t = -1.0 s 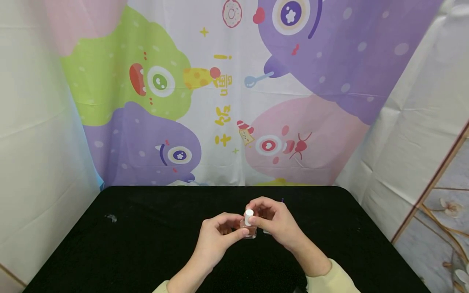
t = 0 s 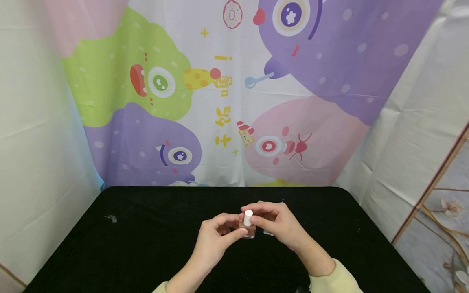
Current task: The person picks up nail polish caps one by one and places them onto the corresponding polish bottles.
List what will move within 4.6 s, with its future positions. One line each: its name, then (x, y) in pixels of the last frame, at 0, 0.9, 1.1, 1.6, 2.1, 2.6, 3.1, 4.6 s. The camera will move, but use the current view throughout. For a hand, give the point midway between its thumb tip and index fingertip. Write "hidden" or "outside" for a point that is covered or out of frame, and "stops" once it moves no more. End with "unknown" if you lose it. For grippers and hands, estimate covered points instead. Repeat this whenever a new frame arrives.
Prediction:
pink-brown nail polish bottle: (249, 231) (250, 230) (250, 228) (250, 226) (247, 222) (227, 204) (201, 191) (187, 203)
white cap of pink-brown polish: (248, 217) (248, 217) (248, 215) (247, 213) (245, 209) (225, 195) (199, 184) (186, 196)
left hand: (243, 220) (245, 220) (244, 218) (244, 217) (241, 213) (221, 197) (198, 187) (184, 197)
right hand: (245, 210) (245, 210) (244, 208) (244, 207) (246, 202) (264, 190) (281, 187) (287, 210)

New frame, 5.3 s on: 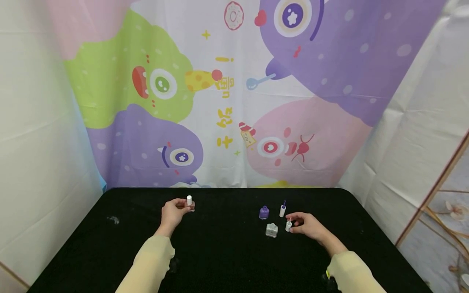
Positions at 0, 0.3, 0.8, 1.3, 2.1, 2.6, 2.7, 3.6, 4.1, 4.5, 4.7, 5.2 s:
clear pale green nail polish bottle: (272, 230) (272, 230) (272, 230) (272, 230) (272, 230) (272, 230) (272, 230) (272, 231) (269, 231) (266, 230) (264, 230) (260, 224)
white brush cap of pale green polish: (289, 226) (289, 226) (289, 226) (289, 226) (289, 226) (289, 226) (289, 226) (288, 226) (289, 226) (291, 223) (293, 220) (296, 211)
left hand: (188, 201) (187, 198) (194, 189) (221, 196) (252, 214) (261, 220) (262, 222) (266, 226) (263, 226) (259, 224) (258, 223) (255, 218)
right hand: (283, 219) (283, 220) (283, 221) (283, 220) (282, 220) (281, 221) (282, 221) (281, 222) (282, 222) (284, 218) (285, 216) (288, 208)

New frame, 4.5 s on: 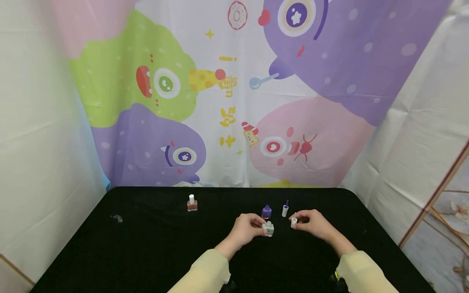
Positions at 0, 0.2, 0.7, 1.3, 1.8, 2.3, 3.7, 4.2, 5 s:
clear pale green nail polish bottle: (268, 230) (266, 229) (263, 223) (257, 213) (250, 208) (246, 212) (249, 231) (251, 235) (250, 238)
white brush cap of pale green polish: (294, 223) (296, 220) (299, 210) (297, 202) (294, 196) (291, 194) (272, 214) (273, 215) (270, 220)
left hand: (262, 224) (261, 222) (258, 218) (252, 208) (246, 204) (241, 207) (245, 225) (247, 227) (247, 228)
right hand: (286, 218) (288, 216) (291, 207) (291, 199) (288, 194) (285, 191) (267, 209) (266, 211) (263, 217)

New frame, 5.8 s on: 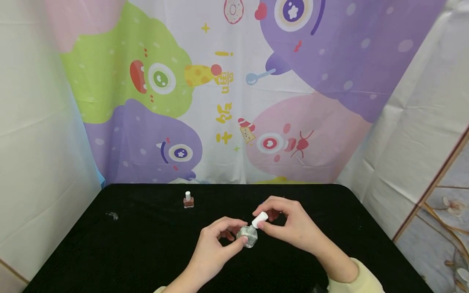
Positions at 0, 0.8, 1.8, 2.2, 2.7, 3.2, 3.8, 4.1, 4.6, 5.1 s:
white brush cap of pale green polish: (259, 220) (254, 218) (253, 215) (254, 215) (253, 215) (249, 214) (251, 217) stops
right hand: (253, 216) (250, 213) (249, 212) (248, 213) (246, 213) (249, 205) (249, 207) stops

